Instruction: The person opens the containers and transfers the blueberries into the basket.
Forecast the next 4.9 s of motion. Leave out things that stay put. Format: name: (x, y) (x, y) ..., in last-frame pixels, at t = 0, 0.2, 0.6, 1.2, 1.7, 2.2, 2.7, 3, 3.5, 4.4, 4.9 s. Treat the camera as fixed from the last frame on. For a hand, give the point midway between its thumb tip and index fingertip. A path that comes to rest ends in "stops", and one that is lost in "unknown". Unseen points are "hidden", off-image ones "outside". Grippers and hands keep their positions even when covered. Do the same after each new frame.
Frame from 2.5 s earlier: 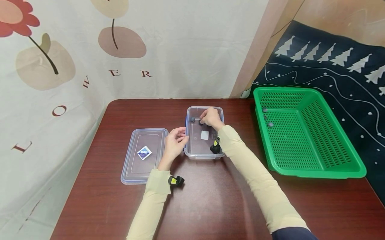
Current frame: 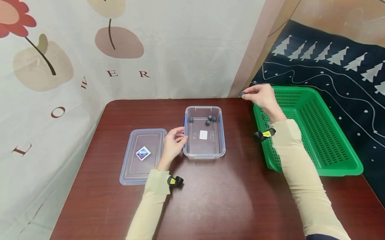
blueberry: (242, 93) (256, 94) (278, 100) (289, 110) (290, 115) (278, 124) stops
right hand: (239, 94) (252, 94) (272, 100) (283, 110) (284, 114) (275, 108) (247, 100) (225, 101) (204, 109) (187, 117) (186, 119)

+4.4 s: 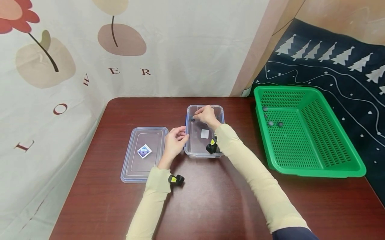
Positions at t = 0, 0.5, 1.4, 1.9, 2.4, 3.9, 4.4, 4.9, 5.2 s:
blueberry: (193, 119) (193, 119) (193, 119) (200, 110) (220, 99) (290, 110) (289, 115) (285, 140) (285, 140)
right hand: (189, 116) (188, 117) (188, 118) (196, 110) (216, 99) (284, 109) (283, 115) unknown

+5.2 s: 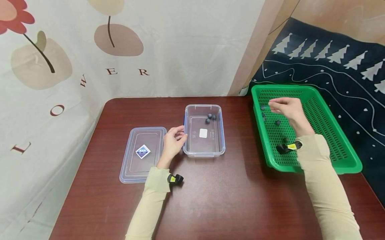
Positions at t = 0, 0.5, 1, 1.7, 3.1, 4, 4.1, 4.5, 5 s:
blueberry: (214, 117) (214, 117) (214, 117) (214, 117) (214, 117) (196, 117) stops
right hand: (264, 103) (228, 99) (208, 106) (205, 113) (195, 113) (192, 117) stops

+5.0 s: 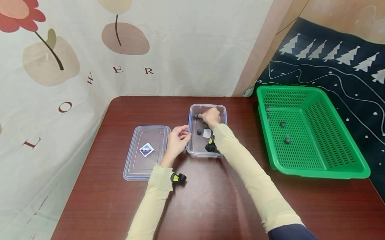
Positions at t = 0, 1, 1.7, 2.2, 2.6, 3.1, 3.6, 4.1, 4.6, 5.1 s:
blueberry: (200, 117) (201, 108) (229, 96) (266, 97) (292, 105) (293, 114) hidden hidden hidden hidden
right hand: (195, 116) (200, 108) (225, 96) (259, 96) (286, 104) (287, 113) (279, 106) (251, 97) (219, 100) (198, 116)

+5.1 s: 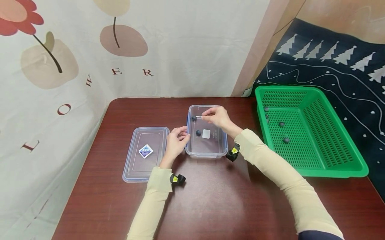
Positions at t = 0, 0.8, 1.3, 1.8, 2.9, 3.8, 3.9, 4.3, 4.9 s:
blueberry: (199, 133) (199, 133) (199, 134) (199, 132) (229, 110) (273, 103) (277, 104) (282, 111) (274, 128)
right hand: (197, 117) (193, 129) (193, 133) (194, 131) (225, 111) (267, 103) (272, 104) (277, 110) (280, 114)

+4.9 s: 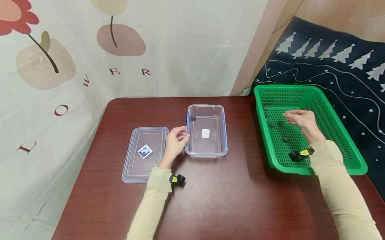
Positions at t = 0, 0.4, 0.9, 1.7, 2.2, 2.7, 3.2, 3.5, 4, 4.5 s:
blueberry: (193, 118) (193, 118) (193, 118) (193, 118) (193, 118) (193, 118) (193, 119) (193, 119) (194, 119) (203, 109)
right hand: (279, 113) (273, 107) (251, 99) (208, 103) (194, 109) (189, 115) (188, 119) (188, 119) (190, 119) (199, 110)

